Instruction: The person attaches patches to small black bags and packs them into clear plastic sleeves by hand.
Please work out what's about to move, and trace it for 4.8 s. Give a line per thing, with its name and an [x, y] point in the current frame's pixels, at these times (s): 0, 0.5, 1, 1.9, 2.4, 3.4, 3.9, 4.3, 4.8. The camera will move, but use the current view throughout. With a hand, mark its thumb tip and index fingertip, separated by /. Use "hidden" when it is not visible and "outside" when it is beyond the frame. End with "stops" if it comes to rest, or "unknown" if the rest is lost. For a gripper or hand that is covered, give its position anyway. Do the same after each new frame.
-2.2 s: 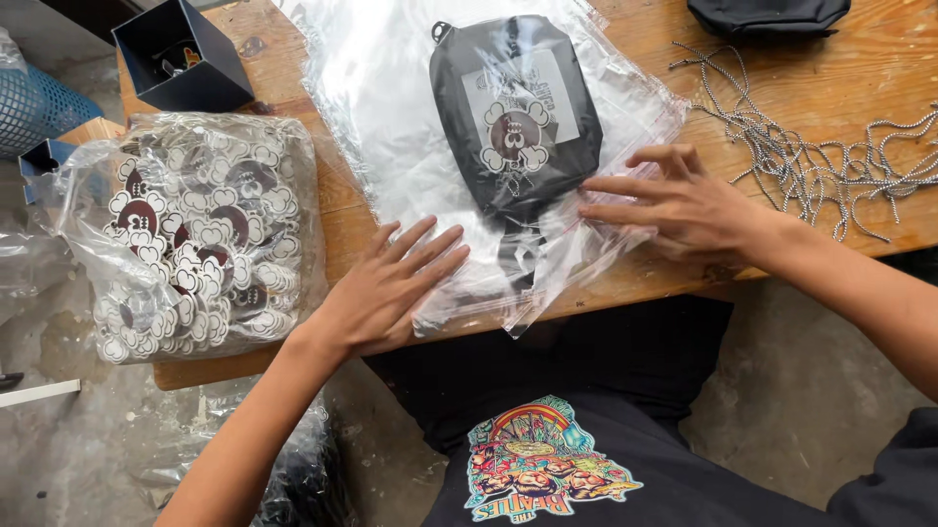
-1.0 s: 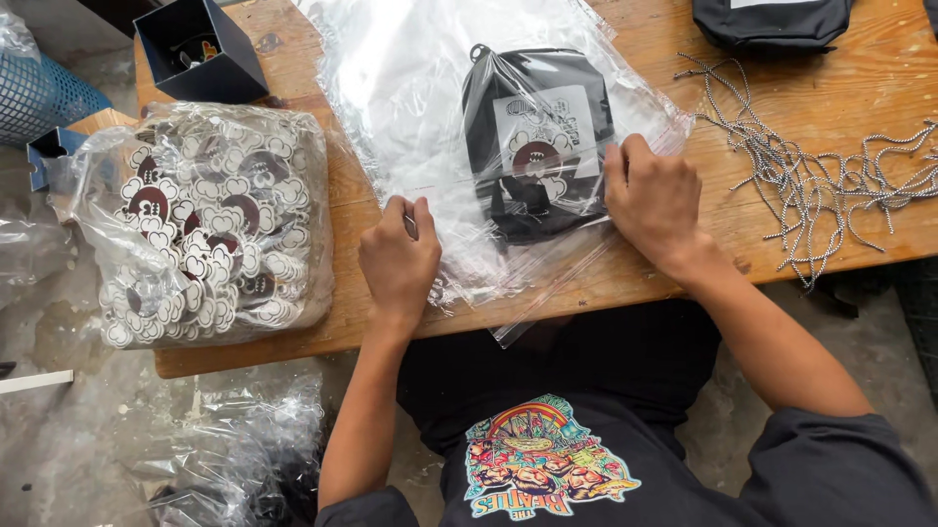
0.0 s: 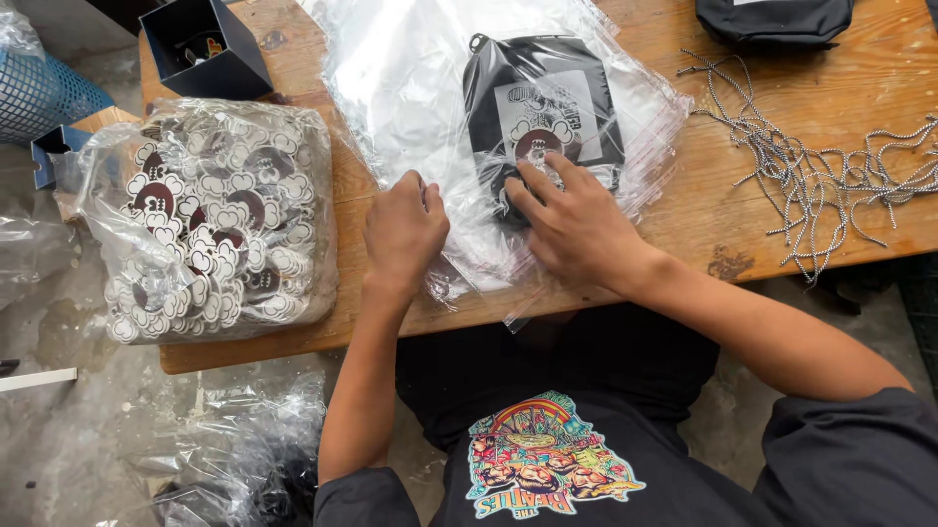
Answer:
black pouch in clear plastic sleeve: [542, 129] [542, 126] [529, 160] [454, 192] [207, 438] [243, 517] [235, 490] [235, 490] hidden
left hand: [430, 188]/[422, 206] [427, 71]/[418, 90] [511, 175]/[508, 104] [321, 239]/[301, 215] outside outside outside/[95, 522] [444, 201]/[437, 166] [524, 121]/[512, 114]
right hand: [535, 223]/[505, 177] [549, 167]/[553, 168] [639, 95]/[646, 102] [506, 179]/[528, 135] [218, 467]/[173, 429] outside [259, 495]/[251, 478] [484, 192]/[473, 147] [549, 150]/[545, 117]

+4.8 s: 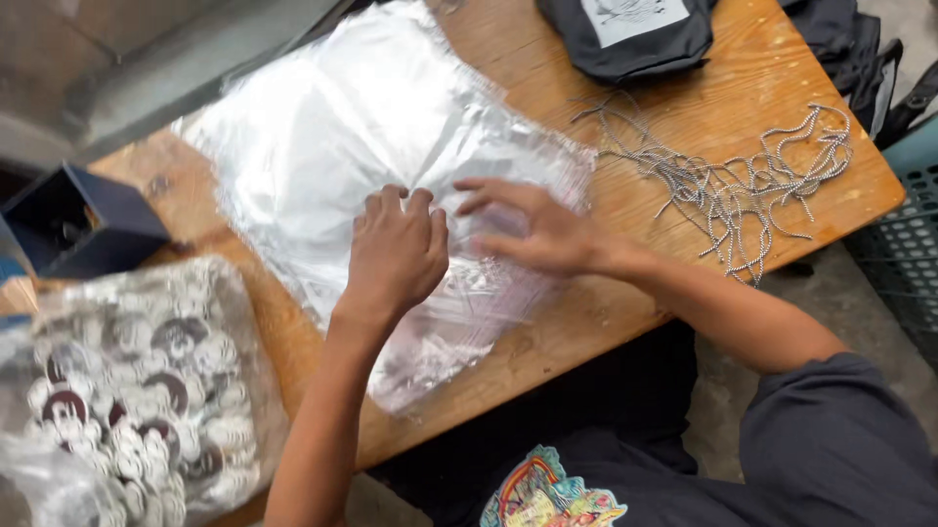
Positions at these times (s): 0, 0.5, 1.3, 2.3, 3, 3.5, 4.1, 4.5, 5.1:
black pouch with Shanks patch: [630, 21] outside [421, 233] [418, 198] stops
silver ball chain: hidden hidden hidden hidden [810, 128] [831, 131] [638, 199] [475, 291] [125, 416]
left hand: [441, 215]/[429, 204] [595, 18]/[576, 16] [367, 197]/[369, 166] [425, 251]/[406, 208] [690, 199]/[690, 198] [807, 153]/[806, 154] [578, 158]/[576, 178] [461, 281]/[460, 284] [61, 466]/[75, 458]
right hand: [471, 244]/[458, 211] [664, 37]/[706, 39] [460, 207]/[490, 88] [498, 278]/[518, 288] [828, 113]/[832, 100] [867, 103]/[868, 108] [695, 233]/[711, 214] [491, 288]/[467, 233] [140, 426]/[187, 404]

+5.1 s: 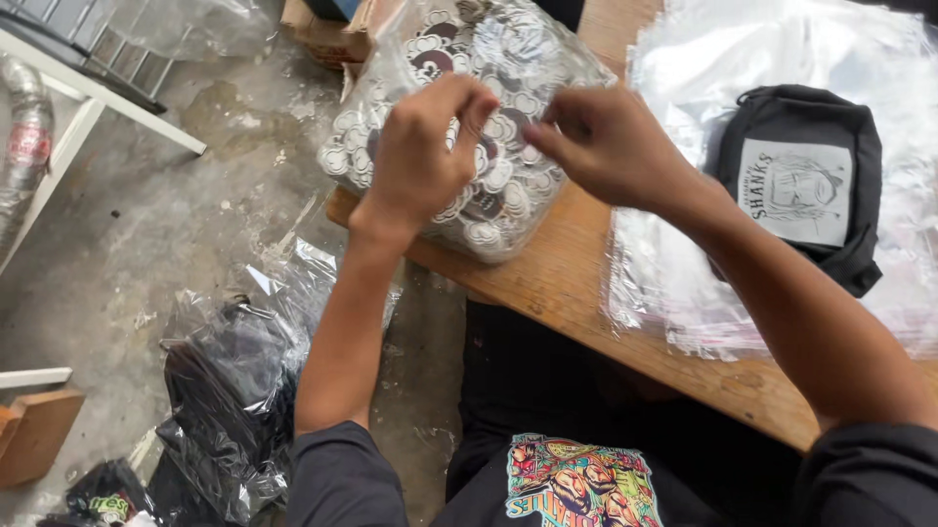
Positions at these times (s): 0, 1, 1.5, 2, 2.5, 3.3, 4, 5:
silver ball chain: [520, 117] [817, 160] [882, 232] [872, 253] [874, 259] [894, 264] [916, 226] outside
skull and crossbones tag: hidden [803, 142] [856, 210] [852, 239] [849, 249] [839, 240] [891, 237] outside
left hand: [497, 104]/[490, 109] [826, 135]/[833, 146] [856, 213]/[875, 211] [843, 246]/[865, 231] [852, 258]/[876, 239] [882, 245]/[886, 247] [880, 180]/[882, 193] [888, 267]/[827, 243]
right hand: [520, 133]/[553, 153] [786, 163]/[793, 168] [894, 236]/[892, 233] [881, 262]/[877, 267] [878, 263]/[870, 267] [878, 252]/[878, 245] outside outside

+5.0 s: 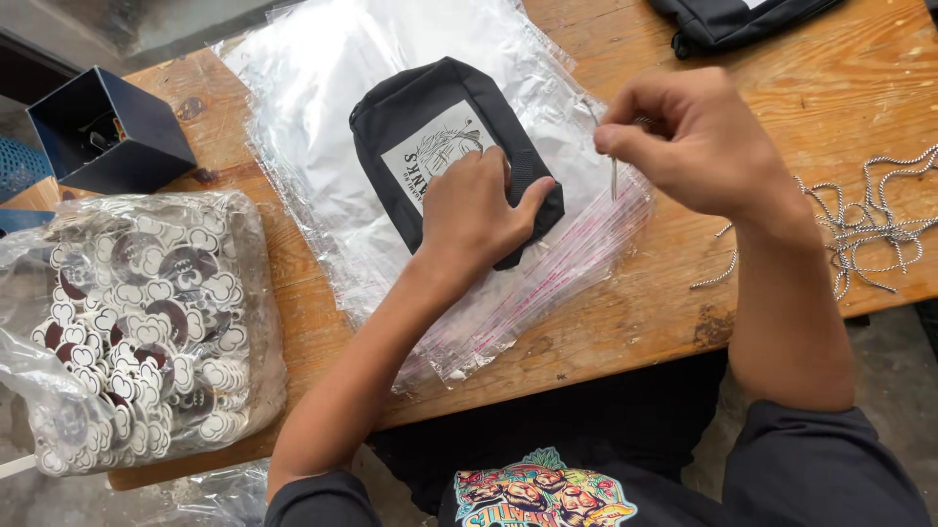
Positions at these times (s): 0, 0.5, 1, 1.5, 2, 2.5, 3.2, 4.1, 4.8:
silver ball chain: [608, 143] [538, 199] [495, 229] [482, 213] [494, 225] [493, 260] [477, 237] [468, 224] [468, 234]
skull and crossbones tag: [614, 168] [552, 183] [518, 203] [525, 227] [522, 231] [519, 229] [507, 225] hidden hidden
left hand: [550, 181]/[500, 193] [506, 201]/[494, 202] [466, 229]/[503, 212] [446, 215]/[449, 215] [428, 214]/[438, 217] [443, 225]/[450, 224] [456, 228]/[454, 213] [462, 230]/[460, 218] [469, 235]/[471, 229]
right hand: [597, 134]/[606, 147] [547, 213]/[569, 218] [507, 233]/[521, 242] [520, 202]/[501, 202] [585, 218]/[513, 198] [512, 197]/[520, 226] [491, 200]/[488, 183] [473, 222]/[461, 216] [473, 222]/[464, 223]

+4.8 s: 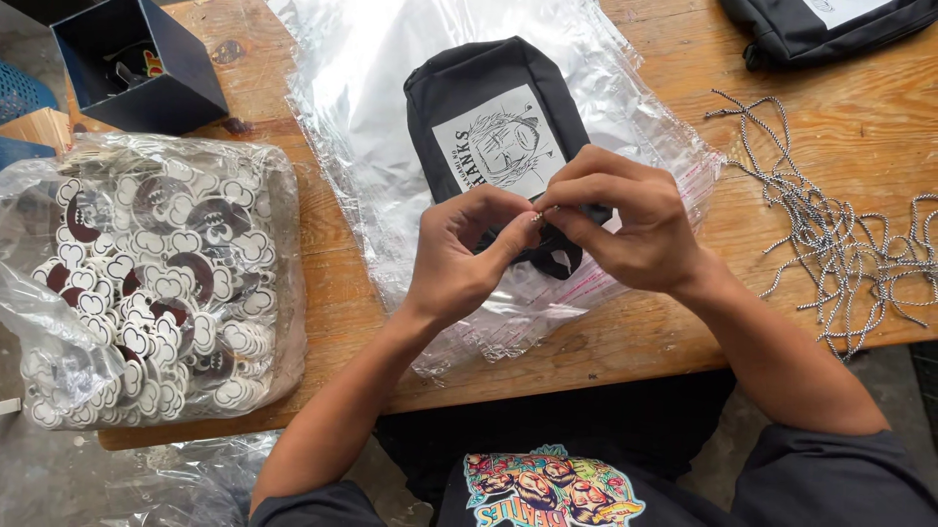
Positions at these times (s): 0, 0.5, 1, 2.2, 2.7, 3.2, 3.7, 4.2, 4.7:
skull and crossbones tag: hidden hidden hidden hidden hidden [563, 237] [563, 229] [557, 232] [578, 222]
left hand: [539, 219]/[541, 213] [536, 220]/[544, 210] [538, 222]/[536, 230] [524, 220]/[528, 230] [516, 212]/[522, 222] [518, 216]/[532, 217] [522, 211]/[528, 216] [517, 219]/[520, 228] [526, 217]/[519, 228]
right hand: [546, 206]/[540, 206] [552, 203]/[558, 215] [556, 204]/[553, 214] [533, 221]/[526, 236] [531, 209]/[530, 211] [534, 210]/[525, 217] [538, 213]/[532, 213] [554, 199]/[559, 208] [567, 241]/[571, 226]

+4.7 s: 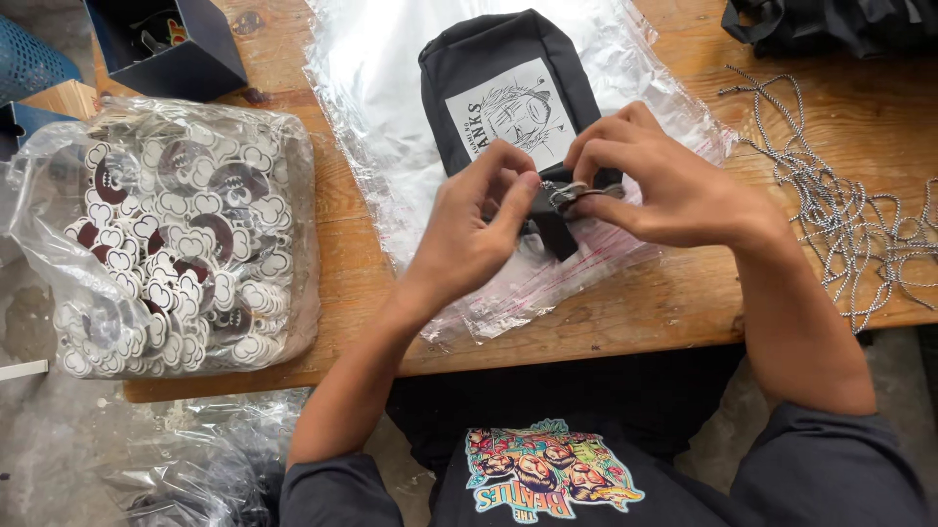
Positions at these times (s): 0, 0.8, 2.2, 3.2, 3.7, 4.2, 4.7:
black pouch with Shanks patch: [511, 117] [515, 130] [549, 110] [524, 198] stops
silver ball chain: [554, 190] [542, 188] [579, 196] [571, 224] stops
skull and crossbones tag: [589, 192] [548, 128] [553, 112] [529, 190] stops
dark blue open box: [167, 44] [167, 44] [167, 44] [167, 44] [173, 50] [170, 35] [208, 52]
left hand: [538, 180]/[530, 191] [587, 294]/[556, 283] [547, 129]/[532, 95] [223, 135]/[198, 158] outside/[86, 6] [87, 30]/[97, 22] [154, 74]/[139, 24]
right hand: [577, 209]/[582, 194] [534, 129]/[524, 128] [646, 131]/[645, 81] [413, 40]/[450, 0] outside [198, 2]/[176, 12] [241, 25]/[226, 16]

